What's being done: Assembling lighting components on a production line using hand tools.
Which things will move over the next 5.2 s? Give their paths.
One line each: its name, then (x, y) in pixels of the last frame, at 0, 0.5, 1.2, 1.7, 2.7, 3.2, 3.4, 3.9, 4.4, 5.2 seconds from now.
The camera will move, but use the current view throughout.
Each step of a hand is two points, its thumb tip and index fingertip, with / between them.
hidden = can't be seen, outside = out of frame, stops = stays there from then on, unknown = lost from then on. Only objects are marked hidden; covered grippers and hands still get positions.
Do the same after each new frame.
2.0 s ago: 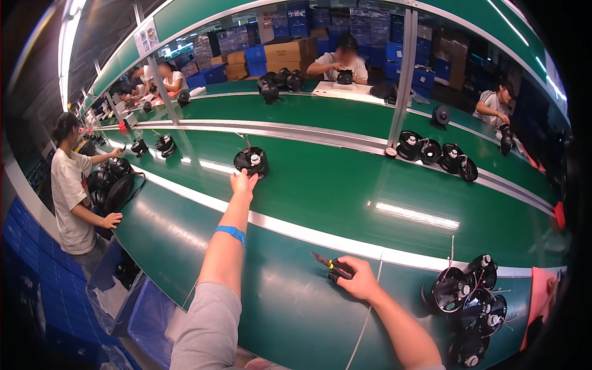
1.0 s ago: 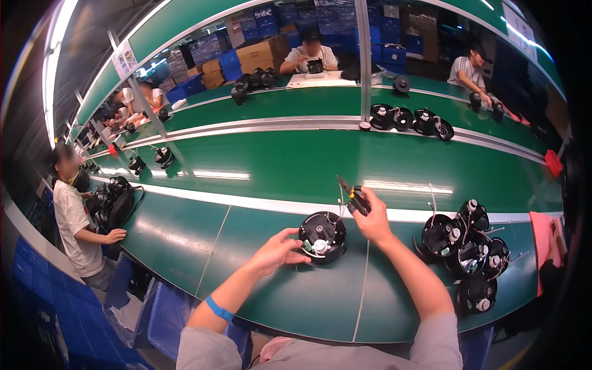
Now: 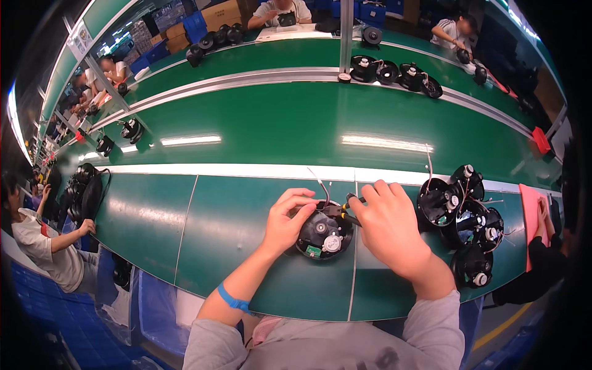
black and yellow cutting pliers: (343, 212) (339, 210) (346, 192) (324, 244) (279, 299) (252, 327) (254, 328) (301, 266) (317, 197) (312, 206)
round black lamp housing with wires: (324, 232) (322, 232) (319, 229) (317, 232) (414, 242) (445, 248) (453, 248) (454, 255) stops
left hand: (313, 207)/(317, 202) (311, 207)/(316, 202) (283, 196)/(279, 212) (311, 214)/(318, 196) (377, 249)/(378, 218) (416, 252)/(417, 226) (429, 254)/(427, 227) (353, 208)/(356, 204) (265, 171)/(266, 171) (271, 178)/(271, 178)
right hand: (368, 217)/(365, 210) (364, 214)/(358, 205) (367, 206)/(366, 184) (349, 252)/(340, 233) (277, 347)/(263, 333) (278, 330)/(267, 309) (279, 326)/(268, 310) (299, 275)/(298, 256) (310, 205)/(315, 201) (309, 218)/(314, 209)

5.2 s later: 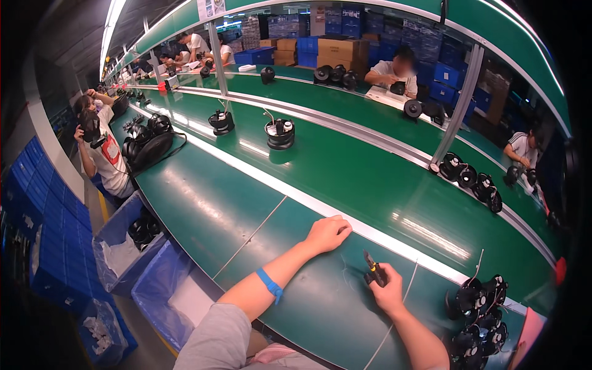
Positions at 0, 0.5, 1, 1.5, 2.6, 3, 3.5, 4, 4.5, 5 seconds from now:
black and yellow cutting pliers: (375, 269) (373, 270) (373, 271) (374, 271) (373, 272) (367, 271) (349, 260) (371, 247) (346, 265) (353, 264)
round black lamp housing with wires: (280, 133) (280, 133) (280, 133) (280, 133) (280, 133) (280, 133) (280, 133) (280, 133) (280, 133) (403, 175)
left hand: (350, 230)/(348, 229) (350, 230)/(348, 229) (349, 230)/(347, 230) (349, 230)/(347, 229) (349, 230)/(347, 230) (346, 231)/(344, 231) (345, 206)/(333, 213) (348, 199)/(334, 207) (328, 155)/(326, 165) (343, 158)/(341, 174)
right hand: (368, 278)/(374, 272) (367, 279)/(373, 272) (368, 280)/(374, 272) (366, 279)/(373, 272) (368, 279)/(374, 270) (366, 282)/(373, 271) (352, 274)/(361, 264) (366, 262)/(373, 257) (342, 276)/(350, 270) (350, 274)/(355, 267)

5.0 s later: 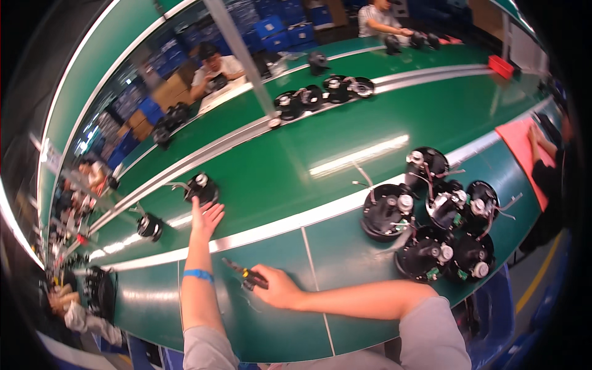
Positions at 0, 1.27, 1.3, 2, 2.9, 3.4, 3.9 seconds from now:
black and yellow cutting pliers: (247, 275) (302, 225) (301, 224) (291, 210) (279, 267) (277, 268) (267, 255)
round black lamp housing with wires: (201, 190) (269, 239) (268, 239) (292, 269) (290, 281) stops
left hand: (195, 196)/(212, 203) (238, 263)/(255, 268) (239, 263)/(256, 269) (254, 271)/(257, 278) (253, 280)/(253, 272) stops
right hand: (249, 285)/(252, 275) (296, 234)/(292, 224) (296, 234)/(293, 223) (289, 226)/(283, 205) (304, 266)/(282, 255) (299, 263)/(284, 258) (290, 256)/(274, 248)

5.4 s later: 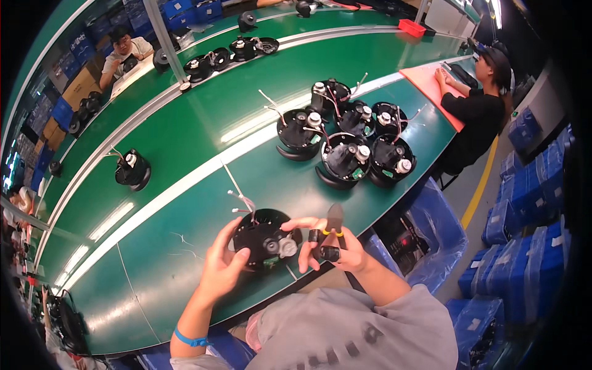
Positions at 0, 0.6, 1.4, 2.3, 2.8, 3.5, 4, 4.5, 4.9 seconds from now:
black and yellow cutting pliers: (331, 236) (422, 237) hidden (360, 161) (223, 191) (212, 193) stops
round black lamp housing with wires: (266, 240) (392, 245) (410, 243) hidden hidden hidden hidden hidden hidden
round black lamp housing with wires: (132, 170) (132, 170) (132, 170) (218, 183) (232, 208) (225, 222) (222, 222) (218, 222) (214, 222)
left hand: (249, 251)/(240, 219) (291, 260)/(293, 228) (237, 212)/(247, 207) (182, 198)/(181, 177) (200, 212)/(198, 196) (192, 212)/(196, 204) (192, 213)/(195, 205) unknown
right hand: (321, 254)/(293, 229) (422, 255)/(404, 241) (403, 264)/(403, 267) (362, 173)/(361, 144) (245, 188)/(230, 176) (235, 182)/(226, 180) (239, 187)/(224, 179) (229, 186)/(226, 183) (239, 189)/(229, 184)

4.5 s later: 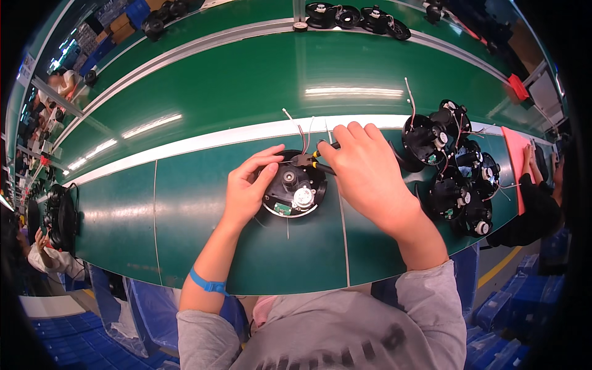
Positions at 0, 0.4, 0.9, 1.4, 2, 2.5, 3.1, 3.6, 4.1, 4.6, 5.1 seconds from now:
black and yellow cutting pliers: (315, 161) (315, 162) (299, 152) (208, 200) (70, 257) hidden hidden hidden hidden hidden hidden
round black lamp housing with wires: (294, 185) (294, 185) (292, 183) (292, 183) (301, 179) (294, 177) (316, 172) (398, 159) (406, 162) stops
right hand: (341, 161)/(339, 156) (347, 167)/(339, 158) (329, 165)/(322, 132) (295, 223)/(272, 168) (331, 186)/(320, 148) (338, 179)/(331, 146) (337, 185)/(331, 162) (414, 156)/(413, 137) (296, 212)/(281, 186) (285, 216)/(265, 203) (283, 230)/(268, 219)

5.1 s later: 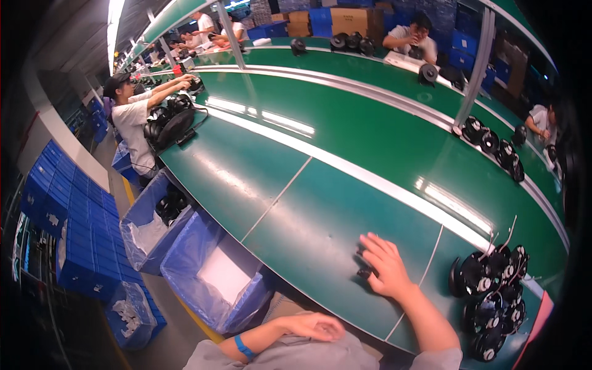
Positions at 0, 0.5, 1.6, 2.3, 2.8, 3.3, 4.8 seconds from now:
round black lamp housing with wires: (475, 277) (475, 277) (475, 277) (475, 277) hidden hidden outside
left hand: (330, 335)/(339, 334) (309, 281)/(352, 298) (306, 282)/(339, 294) (336, 307)/(344, 306) (230, 293)/(237, 286) (161, 327)/(156, 340) (416, 238)/(418, 229)
right hand: (369, 271)/(366, 256) (348, 309)/(338, 302) (315, 322)/(318, 280) (377, 258)/(350, 255) (394, 250)/(373, 255) (407, 238)/(393, 239) outside

